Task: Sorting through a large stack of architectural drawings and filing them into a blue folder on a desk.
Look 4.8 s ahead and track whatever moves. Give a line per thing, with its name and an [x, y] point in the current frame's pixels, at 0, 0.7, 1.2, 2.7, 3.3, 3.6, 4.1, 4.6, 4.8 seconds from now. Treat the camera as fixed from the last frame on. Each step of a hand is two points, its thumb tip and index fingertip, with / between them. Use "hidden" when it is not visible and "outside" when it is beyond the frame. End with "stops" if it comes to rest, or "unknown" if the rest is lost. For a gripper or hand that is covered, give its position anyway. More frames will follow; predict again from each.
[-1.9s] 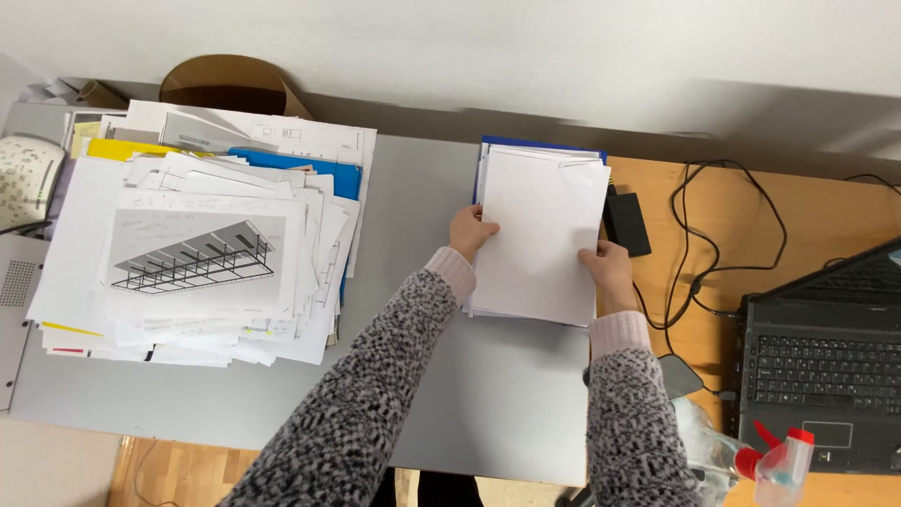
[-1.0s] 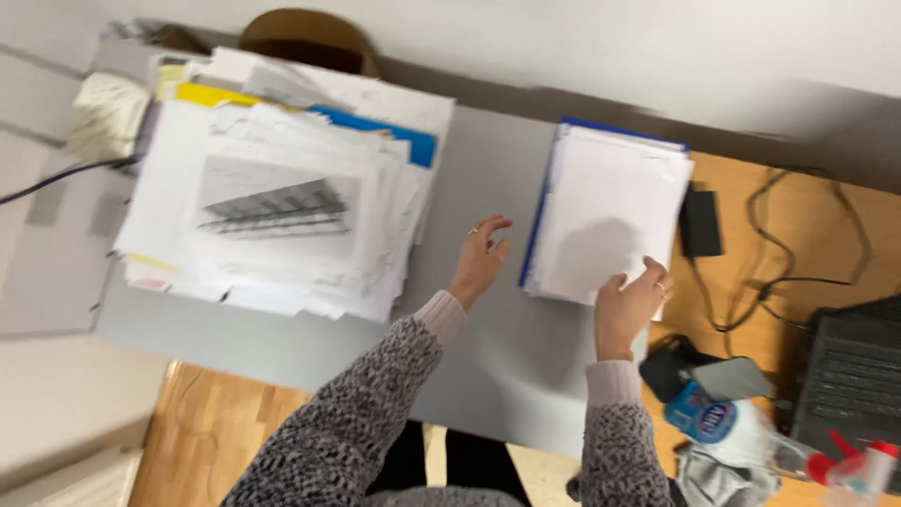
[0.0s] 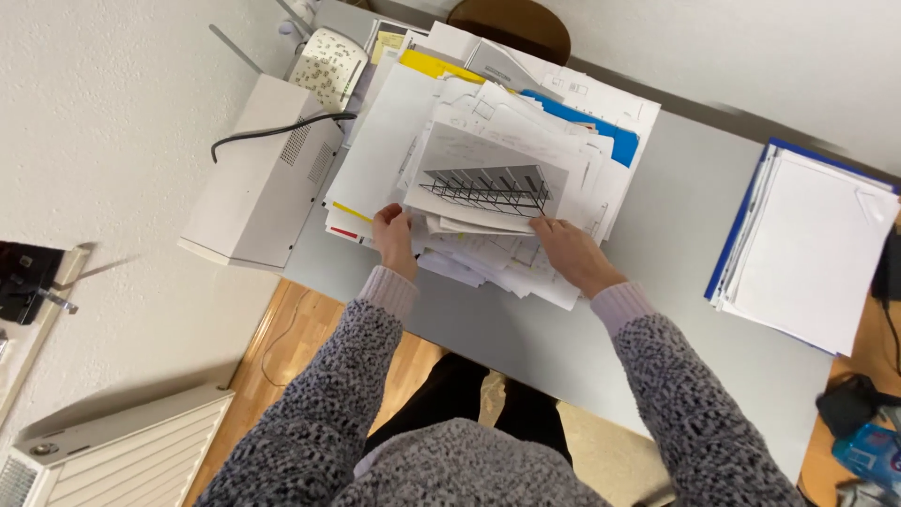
sheets with grey canopy rendering: [489, 183] [561, 218] [574, 246] [788, 264] [812, 240] [805, 247] [810, 251] [805, 257] [805, 257]
left hand: [406, 220]/[394, 208] [489, 197]/[513, 213] [531, 246]/[527, 222] [767, 237]/[726, 215] [772, 231]/[762, 220] [777, 240]/[764, 228] [734, 259]/[741, 246] [630, 269]/[643, 261] [539, 249]/[547, 234]
right hand: [544, 241]/[533, 224] [608, 257]/[605, 245] [600, 285]/[622, 284] [855, 311]/[852, 302] [900, 289]/outside [887, 293]/[892, 283] [840, 296]/[875, 274] [727, 275]/[746, 254] [579, 245]/[586, 229]

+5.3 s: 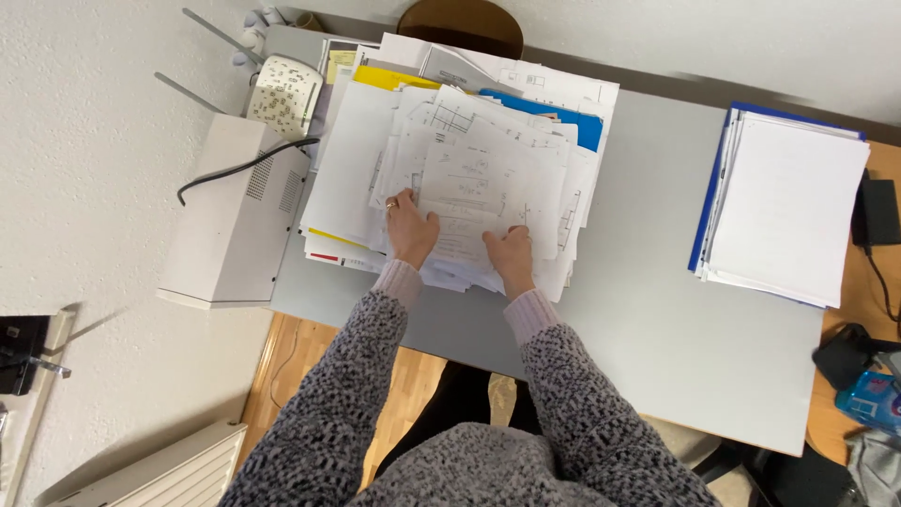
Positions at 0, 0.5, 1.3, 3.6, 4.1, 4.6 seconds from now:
bunch of small handwritten notes: [472, 201] [476, 200] [499, 224] stops
left hand: [430, 218]/[412, 194] [435, 208]/[428, 187] [253, 109]/[226, 42] [434, 223]/[443, 189] [430, 225]/[440, 197] [456, 213]/[449, 198]
right hand: [484, 236]/[510, 233] [480, 224]/[497, 230] [678, 195]/[688, 170] unknown

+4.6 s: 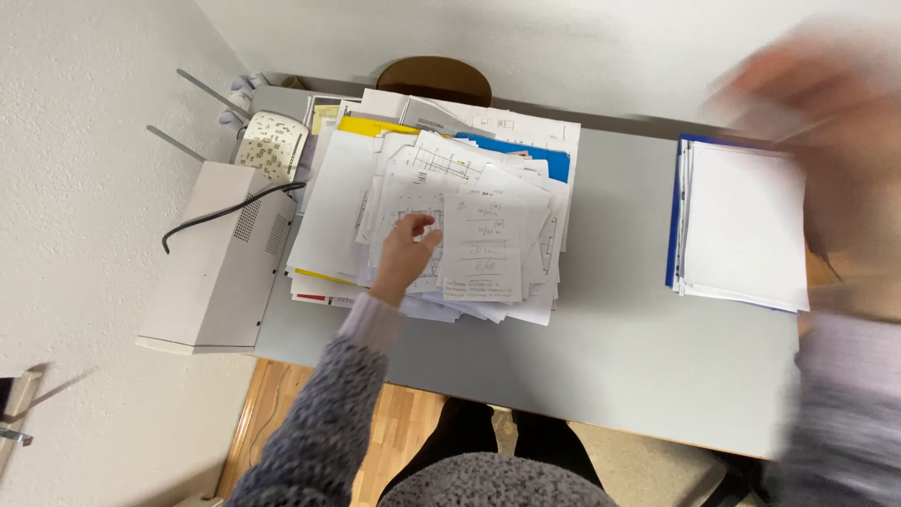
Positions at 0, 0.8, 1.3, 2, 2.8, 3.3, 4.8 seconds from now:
bunch of small handwritten notes: [484, 242] [504, 248] [531, 217] [571, 216] [736, 227] [749, 226] [749, 226]
house floor plan sheet: [422, 201] [422, 201] [422, 201] [422, 201] [422, 201] [453, 237] [469, 226]
left hand: [441, 237]/[433, 224] [476, 244]/[460, 239] [501, 241]/[480, 202] [531, 216]/[532, 202] [514, 253]/[518, 244] [411, 265]/[391, 252] [416, 278]/[398, 284]

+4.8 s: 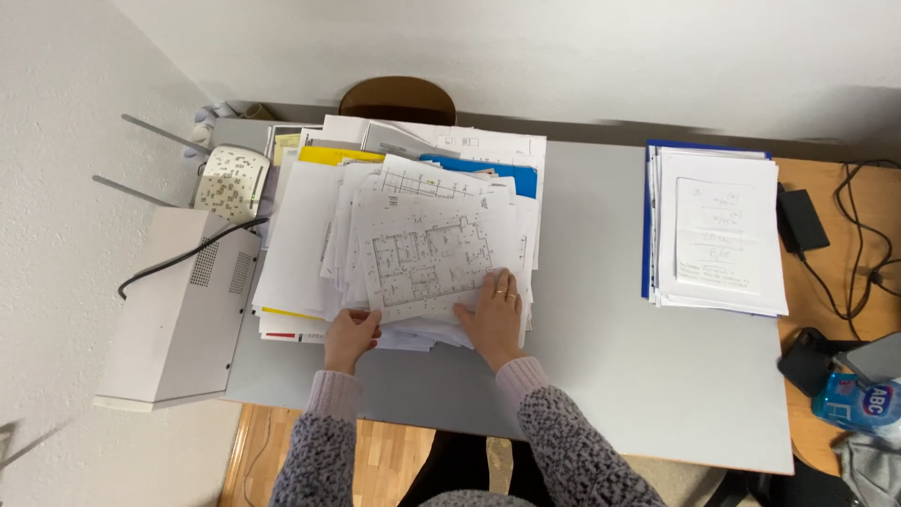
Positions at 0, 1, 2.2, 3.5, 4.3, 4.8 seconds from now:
house floor plan sheet: [429, 256] [576, 236] [716, 226] [729, 219] [729, 219] hidden
building outline drawing sheet: hidden [429, 246] [429, 246] [439, 236] [655, 255] [722, 223]
left hand: [381, 312]/[364, 318] [518, 249]/[493, 237] [660, 257]/[646, 264] [429, 308]/[427, 302] [630, 248]/[610, 264] [677, 255]/[664, 264]
right hand: [456, 308]/[491, 277] [604, 263]/[605, 261] [705, 247]/[712, 221] [502, 268]/[504, 258] [700, 289]/[704, 286] [765, 265]/[775, 264]

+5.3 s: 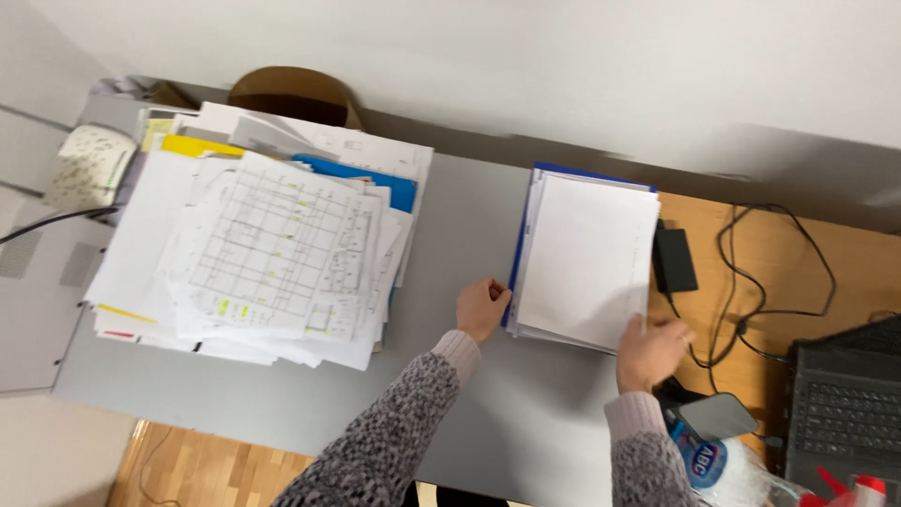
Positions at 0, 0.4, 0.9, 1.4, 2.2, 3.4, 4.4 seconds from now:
grid drawing sheet with yellow marks: [270, 246] [270, 246] [270, 244] [270, 254] [409, 317] [590, 259] [567, 266]
left hand: [506, 294]/[502, 297] [367, 337]/[372, 331] [196, 301]/[174, 274] [190, 297]/[192, 287] [354, 286]/[373, 283] [537, 260]/[523, 262] [308, 339]/[306, 319]
right hand: [633, 322]/[657, 327] [390, 325]/[398, 316] [277, 315]/[313, 307] [266, 304]/[307, 305] [467, 342]/[495, 323] [641, 291]/[653, 295] [348, 316]/[356, 279]

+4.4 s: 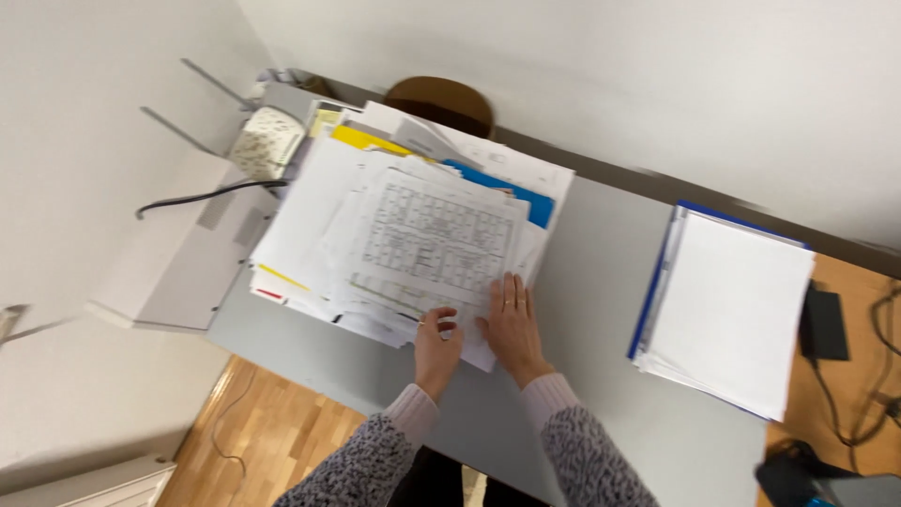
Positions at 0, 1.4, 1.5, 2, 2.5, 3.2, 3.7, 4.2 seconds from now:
apartment block floor plan sheet: [439, 239] [536, 292] [571, 291] [737, 307] [738, 313] stops
small handwritten note sheet: hidden [436, 210] [436, 210] [436, 210] [436, 210] [436, 210] [452, 220] [443, 211]
left hand: [457, 334]/[454, 314] [499, 290]/[493, 275] [531, 293]/[520, 274] [681, 317]/[671, 308] [678, 331]/[659, 309] [570, 335]/[570, 316] [419, 328]/[416, 308] [387, 307]/[390, 288]
right hand: [482, 319]/[497, 285] [574, 355]/[574, 342] [608, 357]/[608, 350] [792, 368]/[795, 368] [806, 379]/[811, 380] [621, 343]/[623, 325] [443, 275]/[464, 232] [454, 259]/[453, 232]

